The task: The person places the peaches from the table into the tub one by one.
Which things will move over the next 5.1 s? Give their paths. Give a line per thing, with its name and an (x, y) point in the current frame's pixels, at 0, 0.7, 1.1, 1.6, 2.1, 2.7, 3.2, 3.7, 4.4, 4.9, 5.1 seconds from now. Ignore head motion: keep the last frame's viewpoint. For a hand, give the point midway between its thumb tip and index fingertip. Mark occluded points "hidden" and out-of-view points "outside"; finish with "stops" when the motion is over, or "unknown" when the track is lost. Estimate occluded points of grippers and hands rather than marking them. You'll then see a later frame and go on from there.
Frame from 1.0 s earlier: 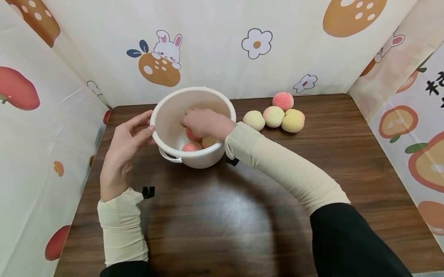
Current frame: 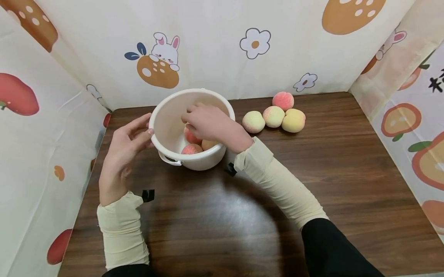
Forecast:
pale yellow peach with pink blush: (253, 122) (253, 122) (253, 122) hidden hidden (252, 119) (251, 120) (250, 120) (250, 120) (253, 113) (256, 109)
right hand: (187, 125) (205, 102) (224, 98) (241, 99) (244, 110) (240, 116) (240, 119) (240, 121) (239, 120) (241, 111) (245, 106)

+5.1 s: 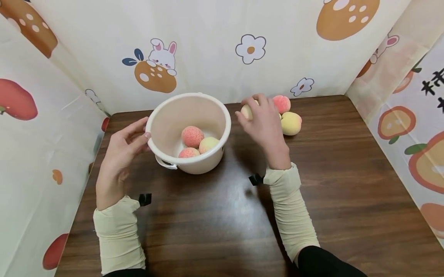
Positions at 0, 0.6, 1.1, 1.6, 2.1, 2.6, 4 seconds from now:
pale yellow peach with pink blush: (251, 112) (240, 112) (221, 107) (201, 116) (202, 122) (200, 125) (200, 125)
right hand: (240, 109) (227, 108) (206, 107) (190, 122) (194, 133) (194, 135) (192, 131)

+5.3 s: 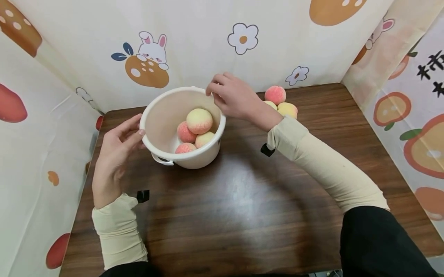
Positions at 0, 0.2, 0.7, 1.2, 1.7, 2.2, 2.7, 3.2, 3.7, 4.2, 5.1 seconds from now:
pale yellow peach with pink blush: (269, 108) (269, 108) hidden hidden hidden (263, 114) (259, 115) (257, 117) (255, 118) (253, 115) (237, 97)
right hand: (212, 94) (216, 92) (231, 98) (249, 107) (256, 110) (256, 112) (251, 115) (249, 118) (246, 119) (243, 116) (227, 101)

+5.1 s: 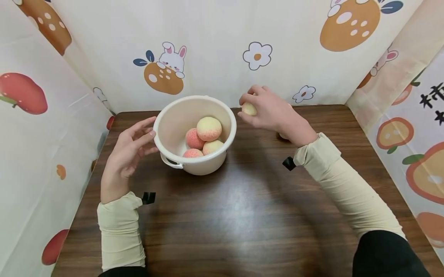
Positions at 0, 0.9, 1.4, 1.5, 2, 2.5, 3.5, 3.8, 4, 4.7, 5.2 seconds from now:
pale yellow peach with pink blush: (253, 108) (232, 105) (214, 121) (214, 123) (209, 133) (209, 139) (207, 144) (206, 148) (205, 148) (202, 150) (201, 150)
right hand: (240, 111) (220, 107) (204, 124) (203, 126) (199, 134) (200, 142) (198, 146) (199, 146) (200, 145) (194, 147) (192, 146)

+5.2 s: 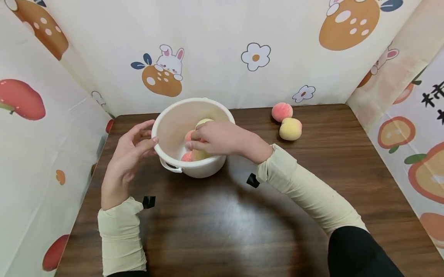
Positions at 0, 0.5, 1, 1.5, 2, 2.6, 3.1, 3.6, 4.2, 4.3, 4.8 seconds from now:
right hand: (191, 149) (196, 138) (212, 128) (231, 122) (255, 120) (266, 123) (278, 123) (284, 121) (287, 119) (287, 120) (284, 120)

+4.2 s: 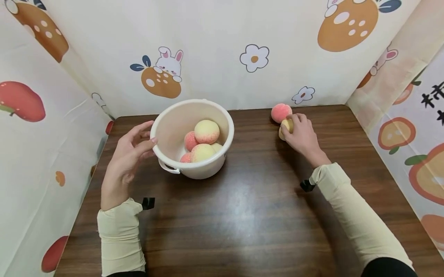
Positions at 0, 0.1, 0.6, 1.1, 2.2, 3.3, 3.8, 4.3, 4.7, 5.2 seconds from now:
golden yellow peach: (289, 129) (289, 129) (288, 127) (287, 127) (278, 123) (254, 118) (242, 118) (233, 114) (221, 113) (189, 126)
right hand: (286, 120) (287, 121) (283, 121) (283, 121) (272, 117) (245, 112) (232, 113) (222, 109) (209, 109) (176, 123)

